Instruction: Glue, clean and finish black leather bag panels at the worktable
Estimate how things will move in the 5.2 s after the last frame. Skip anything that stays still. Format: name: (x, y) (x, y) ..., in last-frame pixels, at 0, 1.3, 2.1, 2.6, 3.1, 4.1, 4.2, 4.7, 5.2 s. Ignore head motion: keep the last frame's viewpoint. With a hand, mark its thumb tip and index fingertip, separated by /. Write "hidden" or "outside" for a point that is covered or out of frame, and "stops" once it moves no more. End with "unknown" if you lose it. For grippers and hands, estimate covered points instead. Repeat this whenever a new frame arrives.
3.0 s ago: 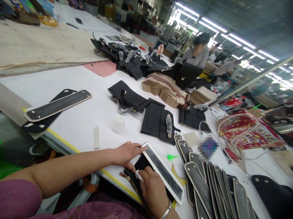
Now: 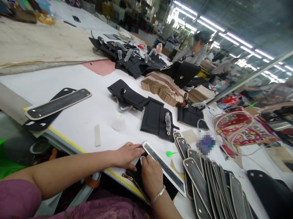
black zippered bag piece with cream base strip: (149, 176) (151, 175) (151, 174) (150, 173) (150, 174) (155, 178) (154, 179) (171, 215) (157, 195)
white wiping cloth: (142, 160) (145, 158) (145, 158) (142, 169) (147, 159) (164, 178) (165, 179) (190, 200) (171, 186)
left hand: (136, 169)/(147, 151) (138, 169)/(147, 150) (138, 170)/(147, 150) (137, 170)/(147, 151) (138, 170)/(147, 150) (149, 170)/(149, 158) (150, 173)/(151, 161) (169, 201)/(170, 196) (162, 185)/(161, 178)
right hand: (145, 166)/(141, 165) (149, 166)/(146, 157) (148, 168)/(143, 162) (148, 171)/(142, 165) (150, 169)/(146, 162) (168, 179)/(163, 171) (168, 179)/(163, 171) (196, 204)/(184, 183) (176, 178)/(169, 181)

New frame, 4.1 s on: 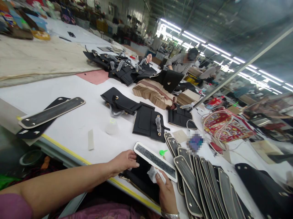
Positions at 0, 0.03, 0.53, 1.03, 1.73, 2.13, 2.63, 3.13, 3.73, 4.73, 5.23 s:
black zippered bag piece with cream base strip: (146, 175) (145, 176) (152, 196) (146, 189) (145, 187) (144, 187) (143, 187) (143, 187) (143, 185) (140, 185) (142, 180)
white wiping cloth: (154, 175) (155, 176) (167, 182) (159, 180) (162, 171) (149, 167) (158, 162) (152, 162) (163, 171) (157, 154) (160, 161)
left hand: (139, 167)/(140, 157) (140, 170)/(141, 160) (150, 185)/(152, 183) (151, 179)/(151, 173) (149, 173)/(147, 171) (146, 171)/(149, 170) (147, 172)/(149, 170) (147, 171)/(150, 169) (148, 170)/(151, 168) (140, 171)/(147, 168) (141, 169)/(150, 166)
right hand: (157, 174)/(154, 168) (157, 175)/(154, 168) (170, 183)/(163, 170) (162, 171)/(158, 175) (163, 176)/(160, 165) (158, 171)/(152, 162) (159, 167)/(154, 157) (155, 160)/(154, 159) (165, 167)/(162, 168) (158, 154)/(158, 154) (161, 158)/(155, 161)

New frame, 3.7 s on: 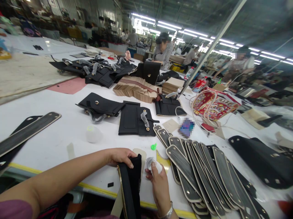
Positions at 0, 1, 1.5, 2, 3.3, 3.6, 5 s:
black zippered bag piece with cream base strip: (130, 187) (125, 189) (126, 182) (124, 185) (125, 187) (125, 184) (125, 185)
white wiping cloth: (153, 165) (142, 150) (145, 157) (144, 159) (132, 163) (149, 160) (146, 161)
left hand: (133, 170)/(138, 166) (124, 173)/(133, 167) (124, 172)/(136, 164) (122, 169)/(133, 165) (124, 168)/(134, 165) stops
right hand: (153, 161)/(152, 162) (142, 150)/(144, 150) (145, 154)/(141, 158) (142, 159)/(146, 152) (138, 170)/(130, 162) (153, 165)/(148, 155) (147, 164)/(139, 158)

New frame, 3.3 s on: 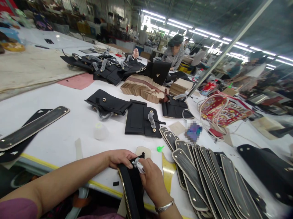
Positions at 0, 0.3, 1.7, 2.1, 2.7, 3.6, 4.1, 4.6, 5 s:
black zippered bag piece with cream base strip: (133, 190) (132, 186) (133, 187) (131, 188) (116, 172) (111, 174) (121, 177) (120, 178) (121, 180)
white wiping cloth: (139, 165) (156, 163) (154, 164) (168, 175) (142, 188) (110, 194) (120, 195) (130, 189) (128, 155)
left hand: (132, 169)/(141, 167) (130, 169)/(141, 166) (131, 168)/(141, 166) (125, 178)/(141, 163) (103, 163)/(115, 143) (103, 145)/(103, 156) (113, 159)/(116, 158) (114, 165)/(118, 160) (111, 169)/(119, 159)
right hand: (144, 172)/(137, 163) (160, 168)/(155, 158) (154, 167)/(146, 161) (170, 173)/(165, 168) (144, 182)/(141, 158) (111, 200)/(116, 166) (120, 203)/(126, 170) (125, 196)/(126, 174) (126, 154)/(127, 151)

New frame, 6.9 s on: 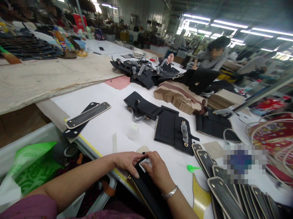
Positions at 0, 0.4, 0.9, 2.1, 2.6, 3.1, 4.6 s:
white wiping cloth: (145, 164) (155, 160) (167, 155) (160, 146) (142, 156) (163, 152) (162, 154)
left hand: (137, 180)/(153, 162) (135, 181)/(151, 162) (137, 178)/(152, 160) (141, 166)/(148, 162) (140, 165)/(145, 163) (138, 168)/(151, 161) (138, 169)/(148, 167)
right hand: (144, 163)/(143, 157) (156, 155)/(157, 153) (165, 149)/(167, 147) (157, 146)/(157, 148) (146, 154)/(146, 155) (158, 151)/(157, 152) (159, 156)/(155, 155)

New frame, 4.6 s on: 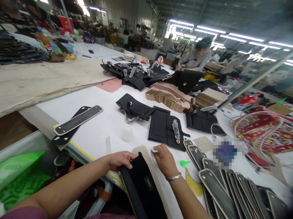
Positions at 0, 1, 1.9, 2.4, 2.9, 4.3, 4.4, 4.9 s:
white wiping cloth: (154, 152) (140, 163) (146, 155) (151, 149) (135, 165) (138, 157) (141, 157) (144, 158)
right hand: (151, 154)/(148, 153) (143, 157)/(142, 158) (143, 151)/(142, 152) (148, 147)/(148, 149) (142, 153)/(142, 149) (141, 159)/(136, 157) (144, 157)/(139, 155) (145, 157)/(141, 153)

